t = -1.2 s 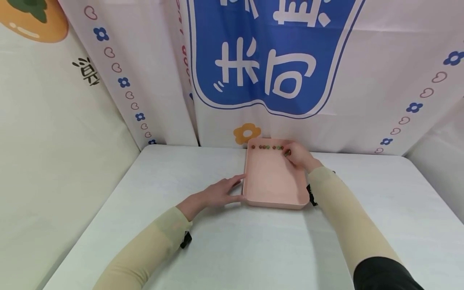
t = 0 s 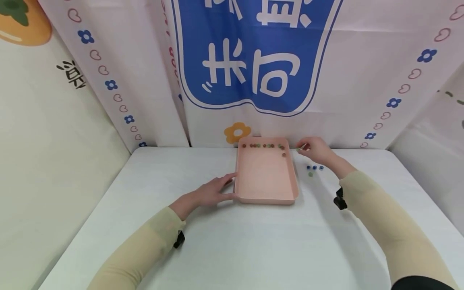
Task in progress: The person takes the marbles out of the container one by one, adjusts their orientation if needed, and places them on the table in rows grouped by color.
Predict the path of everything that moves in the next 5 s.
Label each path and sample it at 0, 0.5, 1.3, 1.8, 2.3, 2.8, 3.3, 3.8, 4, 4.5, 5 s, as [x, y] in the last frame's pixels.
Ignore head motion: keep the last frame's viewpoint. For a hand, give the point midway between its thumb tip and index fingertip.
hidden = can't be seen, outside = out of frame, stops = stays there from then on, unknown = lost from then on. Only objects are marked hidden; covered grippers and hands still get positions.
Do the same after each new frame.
green glass marble: [299, 150] [303, 155] [326, 166] [327, 171] [321, 173] [317, 174] stops
right hand: [291, 150] [295, 155] [318, 165] [320, 171] [313, 173] [310, 175] [311, 170] [295, 151] [280, 150] [262, 149] [259, 147]

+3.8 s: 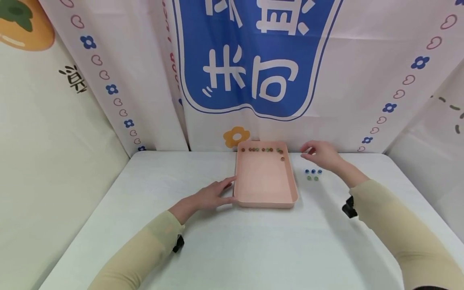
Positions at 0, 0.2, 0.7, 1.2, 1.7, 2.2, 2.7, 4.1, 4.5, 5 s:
green glass marble: [271, 150] [271, 150] [271, 150] [271, 150] [269, 154] [269, 160] [255, 169] [253, 180] [251, 189] [255, 194]
right hand: [294, 154] [279, 153] [261, 153] [258, 151] [261, 156] [263, 159] [250, 170] [249, 180] [246, 191] [251, 195]

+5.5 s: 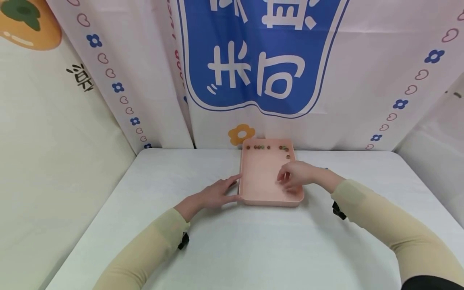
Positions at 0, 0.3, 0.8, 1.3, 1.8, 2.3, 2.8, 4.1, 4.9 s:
green glass marble: [278, 182] [287, 176] [289, 176] [289, 175] [309, 165] [324, 170] [330, 172] [330, 176] [330, 176]
right hand: [275, 184] [282, 180] [284, 179] [284, 176] [302, 167] [317, 171] [323, 172] [323, 171] [280, 151]

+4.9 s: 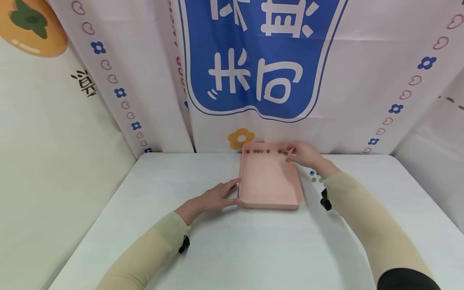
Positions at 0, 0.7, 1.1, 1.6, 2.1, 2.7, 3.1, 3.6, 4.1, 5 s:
green glass marble: [284, 151] [284, 151] [283, 154] [283, 155] [288, 151] [313, 161] [327, 173] [336, 179] stops
right hand: [280, 155] [275, 152] [275, 155] [277, 157] [281, 152] [305, 162] [320, 173] [328, 179] stops

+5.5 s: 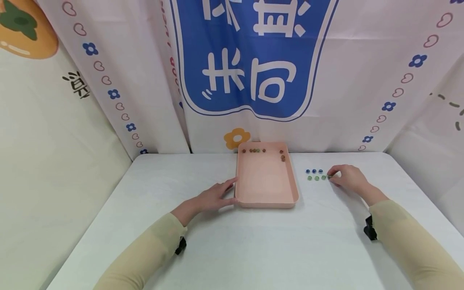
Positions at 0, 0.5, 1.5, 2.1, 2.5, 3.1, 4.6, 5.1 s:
green glass marble: [258, 151] [258, 151] [258, 151] [258, 151] [258, 150] [259, 152] [262, 148] [267, 160]
right hand: [322, 177] [325, 169] [258, 148] [250, 150] [246, 151] [252, 153] [254, 150] [260, 163]

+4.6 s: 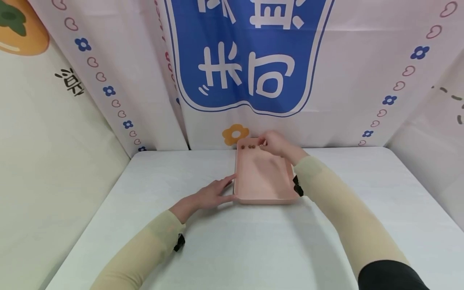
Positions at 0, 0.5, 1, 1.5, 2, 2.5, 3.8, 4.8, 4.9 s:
green glass marble: [260, 145] [265, 157] [289, 160] [312, 164] [328, 163] [338, 170] [336, 173] hidden hidden
right hand: [252, 147] [258, 160] [282, 163] [304, 165] [321, 164] [330, 169] [319, 160] [275, 157] [274, 157]

